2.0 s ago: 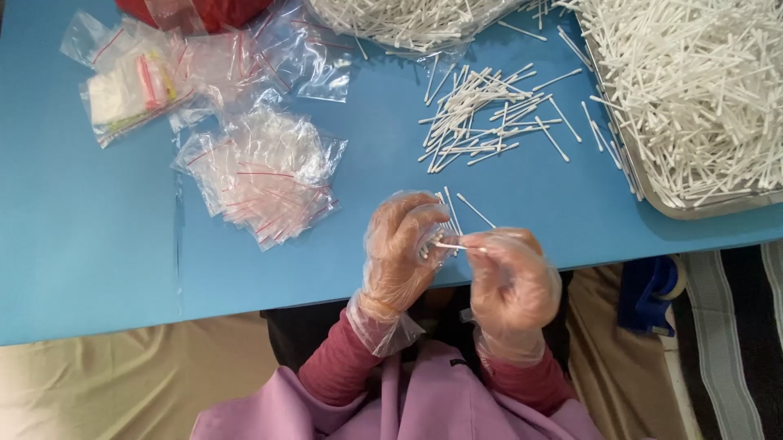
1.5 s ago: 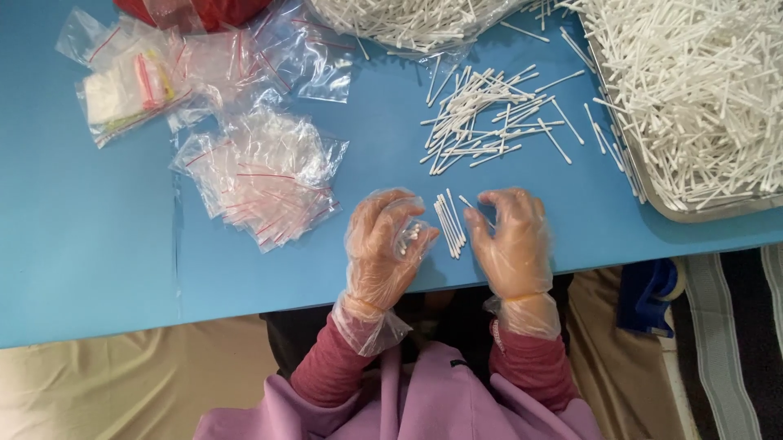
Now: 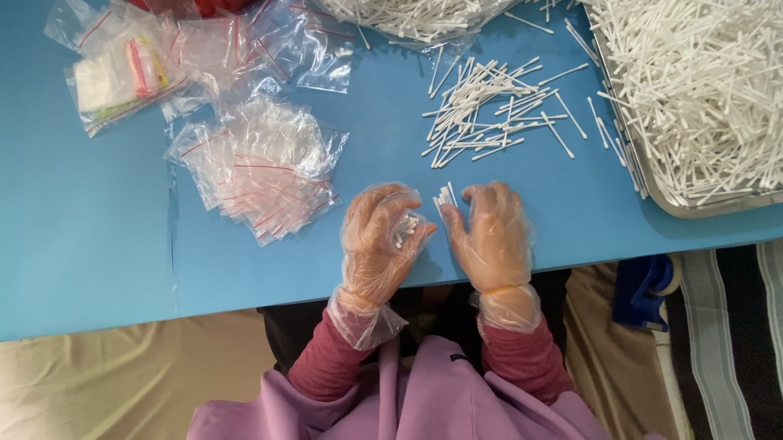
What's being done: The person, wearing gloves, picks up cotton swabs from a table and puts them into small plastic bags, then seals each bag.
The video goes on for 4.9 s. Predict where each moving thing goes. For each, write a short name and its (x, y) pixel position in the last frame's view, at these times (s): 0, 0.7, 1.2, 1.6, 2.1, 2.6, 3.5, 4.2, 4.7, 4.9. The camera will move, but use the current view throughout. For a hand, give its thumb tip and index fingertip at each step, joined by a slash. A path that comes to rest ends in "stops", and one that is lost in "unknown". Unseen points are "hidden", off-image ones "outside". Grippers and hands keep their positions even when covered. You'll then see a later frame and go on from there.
small clear zip bag with red seal: (407, 230) (417, 234) (432, 243) (398, 227) (412, 234) (432, 233) (413, 226) (425, 229) (439, 241) (423, 233)
white cotton swab: hidden (482, 199) (448, 240) hidden hidden hidden hidden hidden hidden hidden
white cotton swab: hidden hidden hidden (466, 204) (469, 199) (521, 227) hidden hidden hidden hidden
white cotton swab: hidden hidden hidden hidden hidden (472, 205) (469, 200) (527, 201) (451, 228) hidden
left hand: (440, 222)/(418, 203) (442, 223)/(425, 208) (463, 235)/(450, 216) (428, 219)/(410, 200) (441, 225)/(423, 209) (457, 228)/(443, 212) (441, 215)/(425, 198) (449, 218)/(436, 201) (460, 228)/(454, 211) (449, 224)/(439, 205)
right hand: (446, 210)/(467, 201) (482, 205)/(485, 191) (441, 237)/(448, 237) (476, 205)/(479, 205) (474, 198)/(475, 206) (532, 219)/(567, 208) (464, 206)/(474, 200) (528, 208)/(529, 185) (455, 233)/(456, 223) (486, 202)/(483, 196)

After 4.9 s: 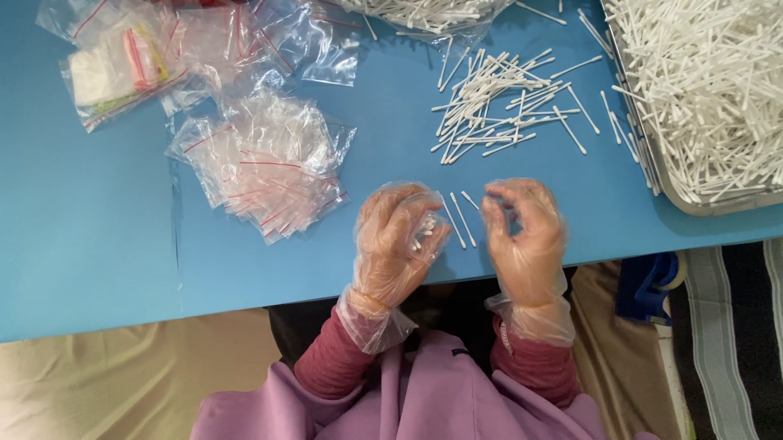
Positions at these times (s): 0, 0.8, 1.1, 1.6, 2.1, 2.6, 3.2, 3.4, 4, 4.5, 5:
small clear zip bag with red seal: (425, 231) (424, 233) (436, 236) (412, 231) (395, 229) (403, 240) (416, 246) (416, 236) (412, 234) (425, 245) (424, 263)
white cotton swab: (477, 209) (518, 211) (449, 249) hidden hidden hidden hidden hidden hidden hidden hidden
white cotton swab: (462, 219) (462, 219) (462, 219) (462, 219) (459, 202) (518, 205) hidden hidden hidden hidden hidden
white cotton swab: (453, 221) (453, 221) (453, 221) (453, 221) (453, 221) (453, 221) (453, 221) (453, 221) (482, 200) hidden hidden
left hand: (451, 221)/(440, 203) (449, 223)/(438, 206) (460, 226)/(449, 207) (441, 219)/(427, 200) (422, 226)/(410, 191) (402, 235)/(413, 199) (448, 237)/(441, 207) (444, 234)/(431, 206) (441, 232)/(428, 204) (453, 224)/(445, 195) (443, 287)/(468, 244)
right hand: (488, 197)/(485, 192) (526, 199)/(546, 176) (466, 237)/(465, 237) (477, 202)/(473, 197) (465, 207)/(466, 209) (518, 193)/(545, 169) (429, 237)/(429, 229) (458, 195)/(463, 189) (490, 190)/(490, 172) (435, 233)/(435, 233) (447, 276)/(435, 248)

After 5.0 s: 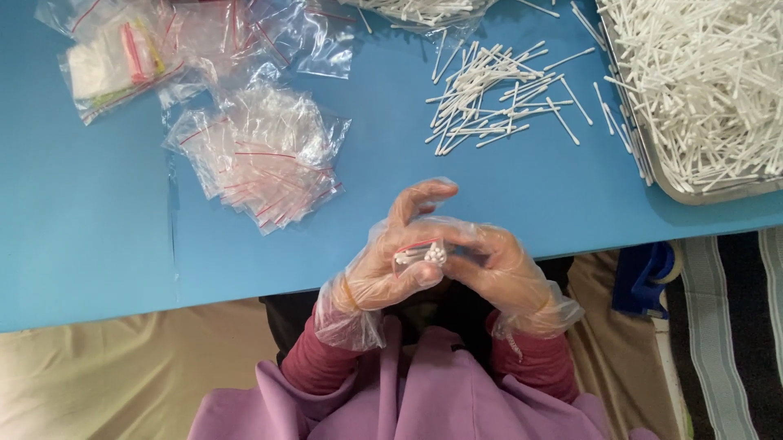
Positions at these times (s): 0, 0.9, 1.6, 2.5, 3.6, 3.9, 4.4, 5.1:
small clear zip bag with red seal: (421, 255) (460, 227) (442, 223) (447, 225) (444, 248) (435, 249) (442, 247) (447, 257)
left hand: (439, 278)/(464, 236) (454, 243)/(445, 246) (440, 230)/(428, 230) (453, 248)/(437, 249) (438, 248)/(437, 252) (428, 240)/(433, 239) (439, 244)/(442, 244) (452, 247)/(446, 264)
right hand: (445, 269)/(433, 241) (449, 250)/(457, 253) (446, 234)/(455, 238) (454, 231)/(465, 227) (468, 250)/(490, 230) (458, 253)/(464, 247) (460, 241)/(463, 234) (449, 245)/(455, 231)

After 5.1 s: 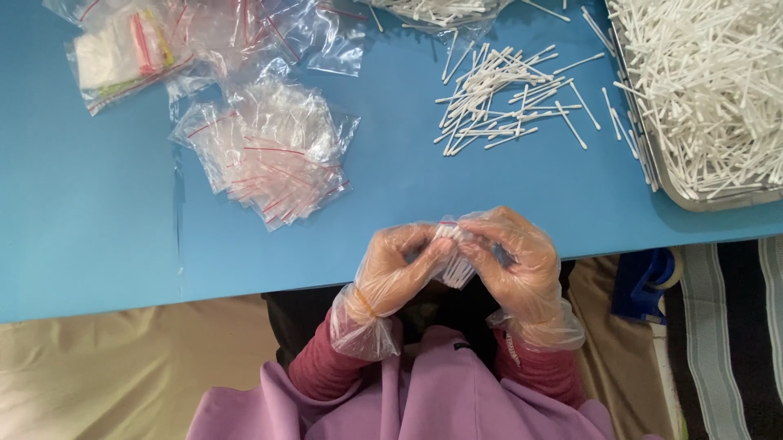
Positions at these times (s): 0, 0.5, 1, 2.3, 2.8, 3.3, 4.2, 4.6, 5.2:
small clear zip bag with red seal: (453, 253) (450, 258) (445, 251) (459, 242) (458, 241) (458, 241) (460, 240) (446, 236) (454, 234)
left hand: (457, 244)/(451, 260) (455, 242)/(452, 258) (454, 244)/(453, 244) (455, 235)/(456, 233) (451, 227)/(455, 231) (456, 236)/(456, 234) (449, 232)/(447, 234) (442, 224)/(434, 223) (438, 221)/(436, 221)
right hand: (455, 242)/(461, 227) (452, 251)/(449, 237) (458, 248)/(466, 239) (471, 229)/(473, 236) (466, 235)/(465, 244) (462, 232)/(463, 239) (475, 230)/(481, 229) (458, 232)/(460, 241) (476, 223)/(478, 225)

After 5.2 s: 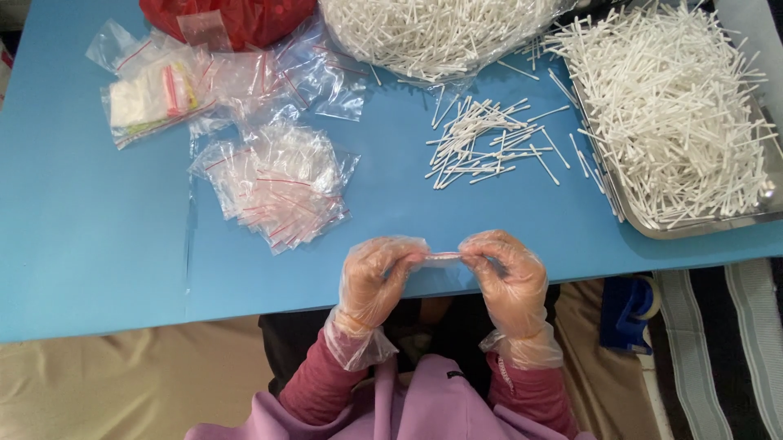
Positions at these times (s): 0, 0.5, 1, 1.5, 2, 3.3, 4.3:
small clear zip bag with red seal: (442, 262) (434, 259) (435, 264) (427, 259) (426, 241) (427, 243) (393, 123)
left hand: (427, 250)/(426, 250) (418, 248)/(420, 248) (427, 256)/(431, 258) (426, 255)/(428, 255) (422, 250)/(423, 237) (425, 245)/(436, 233) (389, 129)/(372, 120)
right hand: (460, 252)/(462, 254) (448, 250)/(450, 254) (438, 255)/(438, 261) (430, 258)/(431, 258) (432, 248)/(424, 233) (435, 247)/(425, 237) (413, 120)/(430, 82)

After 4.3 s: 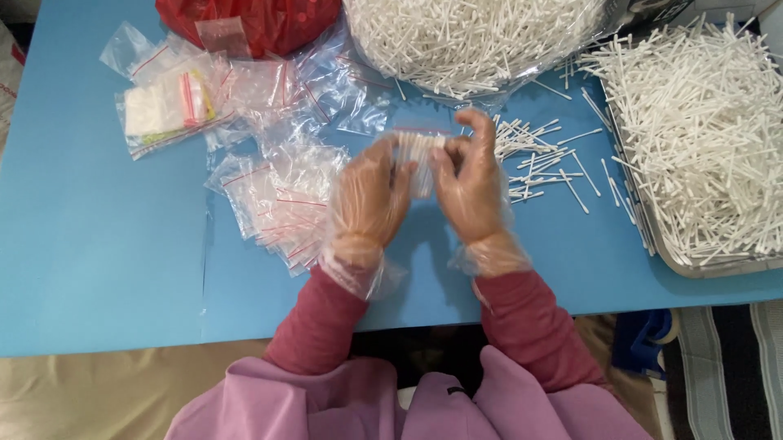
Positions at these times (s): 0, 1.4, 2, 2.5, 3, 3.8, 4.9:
small clear zip bag with red seal: (418, 156) (400, 143) stops
small loose pile of cotton swabs: (520, 159) (510, 160) (514, 181) (518, 188) (530, 186) (528, 197) (528, 197)
left hand: (414, 163)/(398, 152) (496, 172)/(488, 142) (491, 194)/(492, 189) (492, 197)/(490, 193) (512, 195)/(514, 189) (501, 218)/(510, 206) (449, 264)/(448, 252)
right hand: (439, 154)/(460, 118) (529, 154)/(512, 128) (513, 181)/(497, 178) (526, 186)/(520, 177) (519, 199)/(520, 191) (503, 242)/(505, 241) (451, 287)/(449, 277)

